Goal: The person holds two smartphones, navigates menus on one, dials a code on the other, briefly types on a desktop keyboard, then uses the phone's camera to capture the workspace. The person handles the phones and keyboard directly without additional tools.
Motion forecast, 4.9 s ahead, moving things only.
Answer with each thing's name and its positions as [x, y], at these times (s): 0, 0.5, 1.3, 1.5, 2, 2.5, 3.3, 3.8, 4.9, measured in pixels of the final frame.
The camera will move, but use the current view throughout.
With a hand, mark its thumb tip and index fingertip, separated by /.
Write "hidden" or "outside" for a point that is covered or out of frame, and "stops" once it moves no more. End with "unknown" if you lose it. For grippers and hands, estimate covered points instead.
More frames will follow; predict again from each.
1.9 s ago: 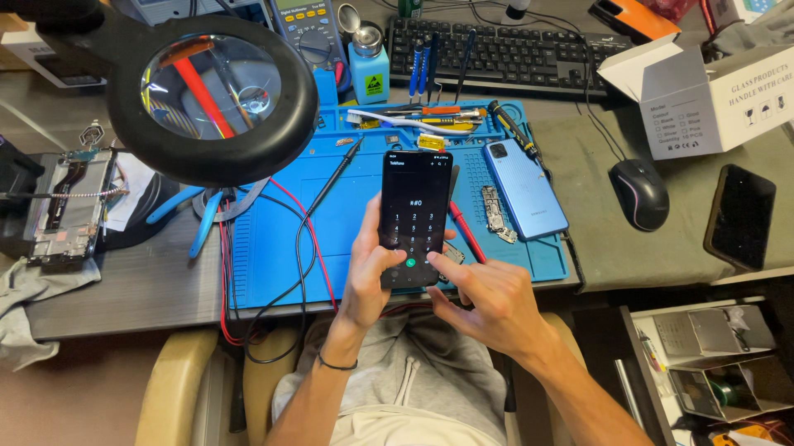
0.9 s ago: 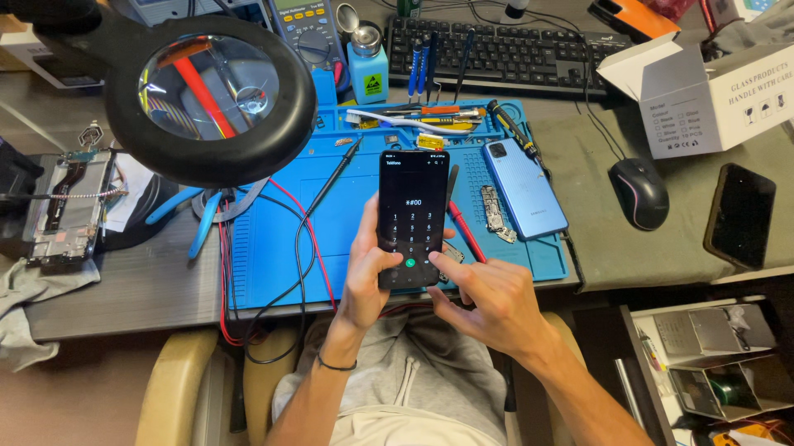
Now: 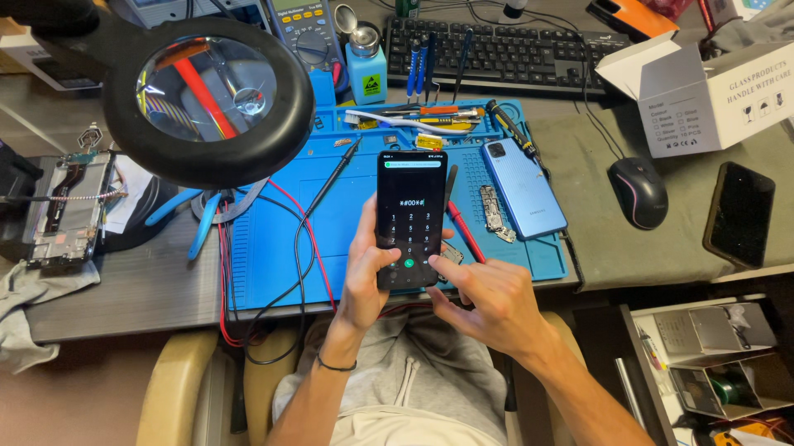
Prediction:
black smartphone with lit dial pad: [411, 219] [408, 219] [409, 218] [410, 218] [409, 218] [394, 213] [371, 220] [363, 223] [376, 229]
black wired computer mouse: [638, 193] [638, 193] [638, 193] [638, 193] [638, 193] [638, 193] [625, 181] stops
left hand: [396, 252]/[404, 183] [384, 235]/[402, 182] [380, 231]/[402, 181] [381, 232]/[402, 183] [379, 229]/[403, 182] [364, 216]/[393, 183] [375, 212]/[376, 194] [367, 216]/[341, 192] [391, 240]/[345, 200]
right hand: [433, 293]/[430, 267] [434, 291]/[430, 274] [436, 290]/[424, 269] [436, 290]/[424, 269] [437, 290]/[427, 265] [494, 255]/[508, 223] [610, 187]/[620, 161] stops

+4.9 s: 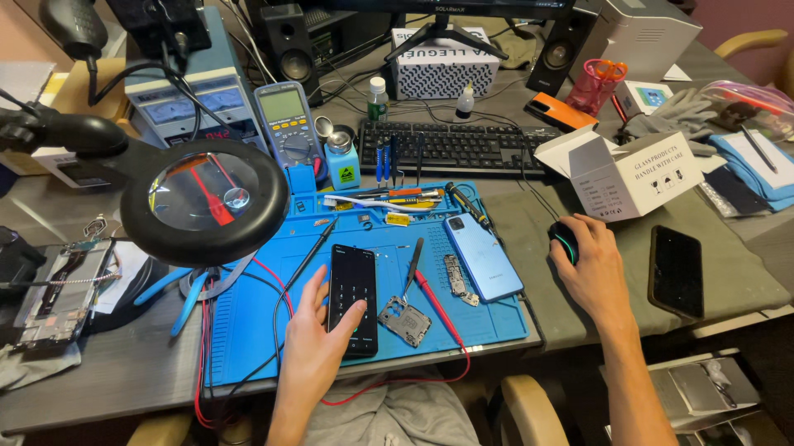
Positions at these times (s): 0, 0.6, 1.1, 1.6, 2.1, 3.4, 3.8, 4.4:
left hand: [362, 308]/[322, 274] [351, 318]/[315, 279] [357, 296]/[335, 264] [399, 145]/[395, 141] [392, 100]/[390, 96] [371, 158]/[396, 152] [380, 150]/[394, 151] [375, 151]/[387, 155]

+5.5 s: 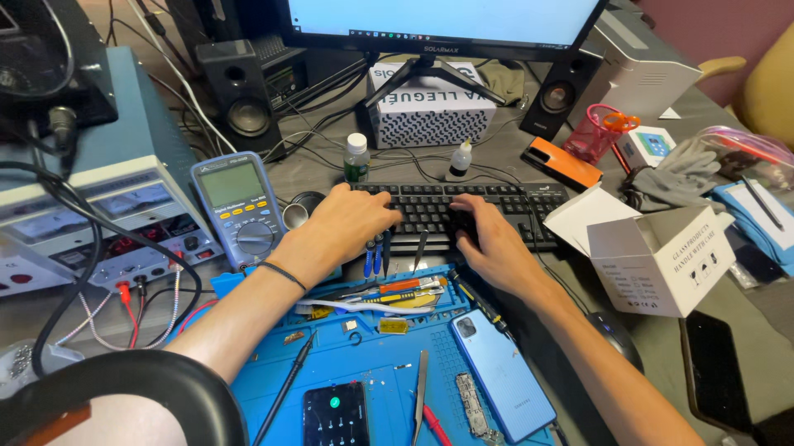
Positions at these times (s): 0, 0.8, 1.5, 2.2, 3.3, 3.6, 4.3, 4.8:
left hand: [370, 236]/[389, 230] [370, 236]/[402, 226] [363, 241]/[392, 200] [362, 232]/[386, 215] [372, 228]/[396, 220] [363, 233]/[391, 209] [371, 226]/[393, 218] [362, 234]/[386, 217]
right hand: [463, 244]/[457, 206] [466, 244]/[458, 208] [461, 240]/[457, 228] [448, 260]/[440, 246] [448, 247]/[457, 205] [433, 258]/[437, 224] [436, 256]/[441, 227] [446, 254]/[451, 234]

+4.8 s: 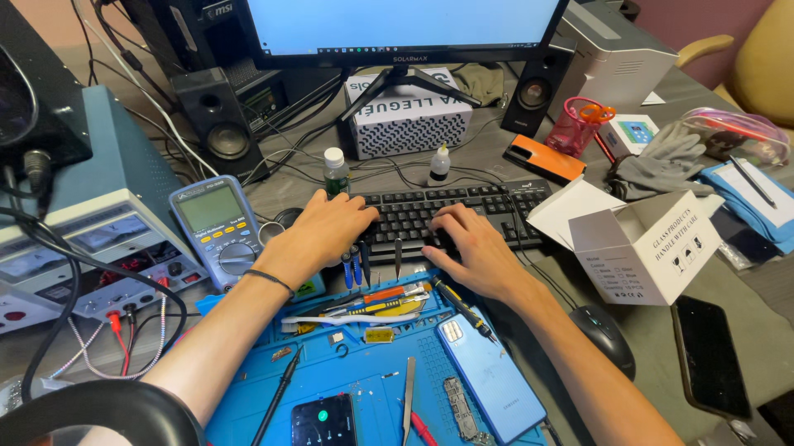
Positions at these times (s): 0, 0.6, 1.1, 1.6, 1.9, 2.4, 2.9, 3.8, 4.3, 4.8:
left hand: [347, 245]/[369, 227] [356, 259]/[363, 228] [346, 249]/[367, 221] [345, 246]/[366, 221] [342, 250]/[365, 226] [341, 248]/[363, 227] [337, 249]/[365, 225] [334, 249]/[351, 231] [346, 315]/[343, 283] outside
right hand: [428, 259]/[433, 239] [421, 264]/[430, 225] [393, 267]/[395, 227] [432, 269]/[439, 215] [427, 272]/[423, 244] [448, 244]/[459, 229] [444, 244]/[460, 225] [572, 351]/[574, 334] [591, 367]/[591, 333] [586, 364]/[591, 330]

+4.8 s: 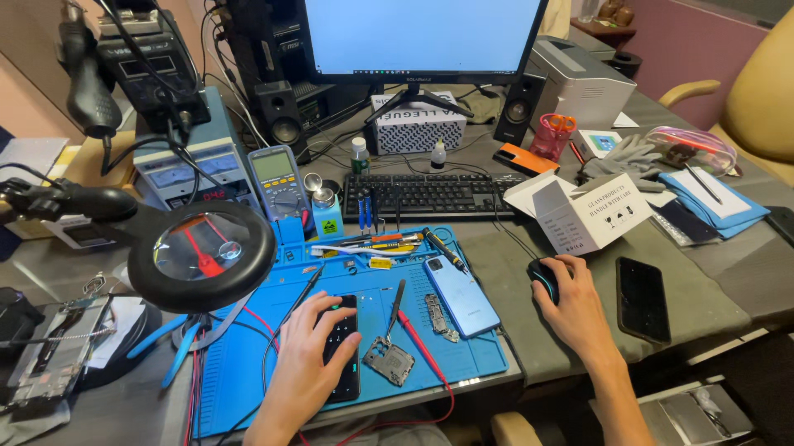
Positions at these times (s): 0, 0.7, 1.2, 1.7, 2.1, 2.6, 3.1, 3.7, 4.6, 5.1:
left hand: [359, 343]/[357, 321] [343, 343]/[339, 320] [344, 340]/[340, 319] [344, 338]/[340, 318] [343, 338]/[339, 316] [364, 351]/[346, 315] [363, 359]/[349, 324] [363, 363]/[342, 325] [373, 404]/[316, 348] [361, 408]/[308, 352]
right hand: [539, 292]/[545, 270] [539, 300]/[546, 279] [538, 300]/[546, 277] [539, 298]/[545, 277] [539, 298]/[544, 275] [538, 295]/[545, 271] [535, 301]/[544, 280] [536, 298]/[545, 277] [373, 303]/[354, 287] [350, 300]/[338, 290]

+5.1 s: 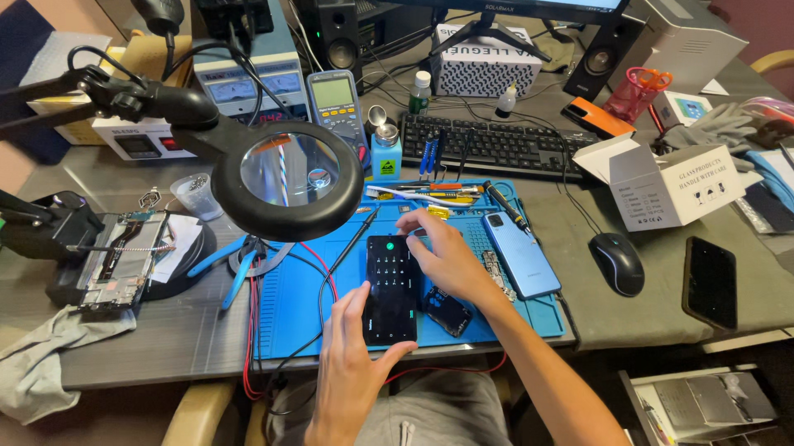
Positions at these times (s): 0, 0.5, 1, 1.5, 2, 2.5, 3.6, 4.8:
black smartphone with lit dial pad: [392, 290] [388, 289] [391, 298] [393, 303] [479, 232] [480, 236] [474, 255] [475, 258]
left hand: [414, 352]/[369, 292] [413, 350]/[363, 302] [425, 347]/[353, 320] [421, 342]/[347, 330] [486, 300]/[429, 245] [490, 313]/[442, 241] [453, 291]/[445, 234] [458, 294]/[443, 240]
right hand: [412, 246]/[398, 234] [410, 260]/[397, 243] [427, 274]/[409, 261] [450, 298]/[448, 254] [508, 270]/[479, 228] [485, 297]/[476, 236] [483, 293]/[463, 262] [484, 297]/[465, 264]

